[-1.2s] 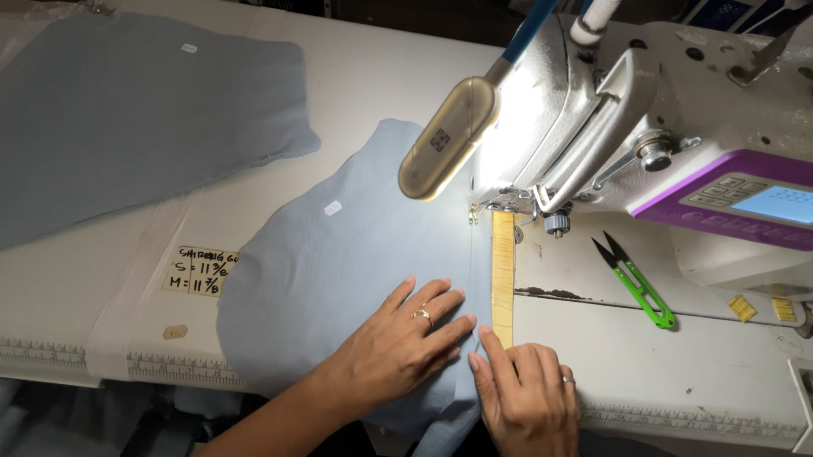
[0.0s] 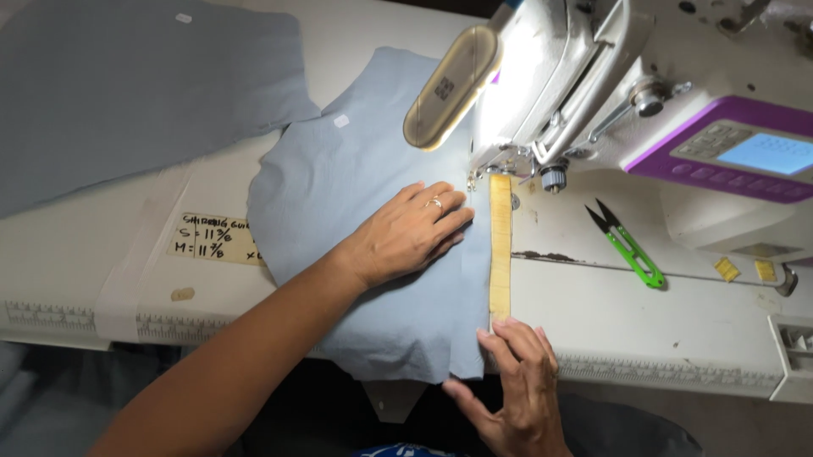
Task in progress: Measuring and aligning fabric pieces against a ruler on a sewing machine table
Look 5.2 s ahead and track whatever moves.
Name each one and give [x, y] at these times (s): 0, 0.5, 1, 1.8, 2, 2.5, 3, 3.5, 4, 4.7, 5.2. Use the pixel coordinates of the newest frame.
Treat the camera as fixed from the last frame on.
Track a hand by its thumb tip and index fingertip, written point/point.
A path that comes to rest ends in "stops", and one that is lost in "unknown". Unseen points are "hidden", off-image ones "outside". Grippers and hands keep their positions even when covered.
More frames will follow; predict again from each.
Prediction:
left hand: [463, 231]/[466, 215] [475, 339]/[489, 330] [502, 347]/[504, 342] [501, 340]/[501, 338] [499, 341]/[500, 339] [485, 400]/[486, 400] [476, 376]/[485, 376] [452, 384]/[459, 358] [456, 381]/[466, 369] [470, 380]/[462, 425] [469, 379]/[458, 414]
right hand: [448, 381]/[484, 336] [499, 363]/[488, 351] [518, 364]/[515, 352] [510, 355]/[506, 347] [514, 356]/[505, 347] [523, 359]/[517, 359] [506, 375]/[513, 369] [460, 384]/[465, 373] [463, 393]/[464, 369] [489, 389]/[477, 369] [482, 339]/[472, 299]

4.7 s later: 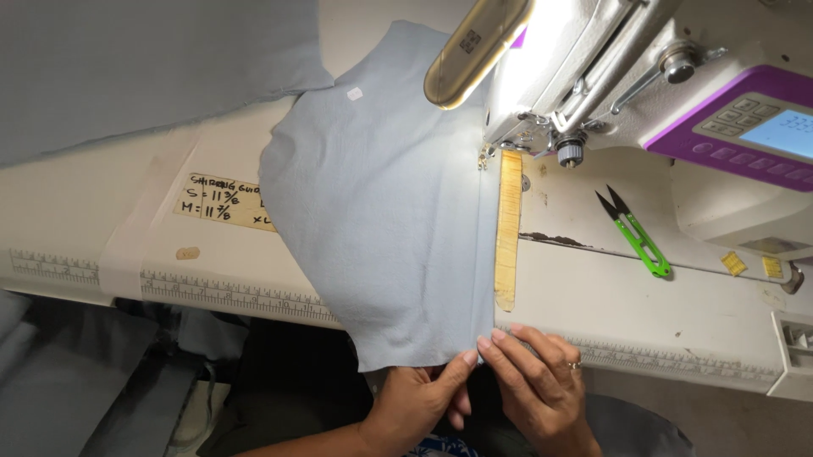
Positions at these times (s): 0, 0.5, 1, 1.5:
right hand: [495, 361]/[485, 341] [490, 314]/[482, 274] [493, 213]/[498, 207] [483, 219]/[488, 220]

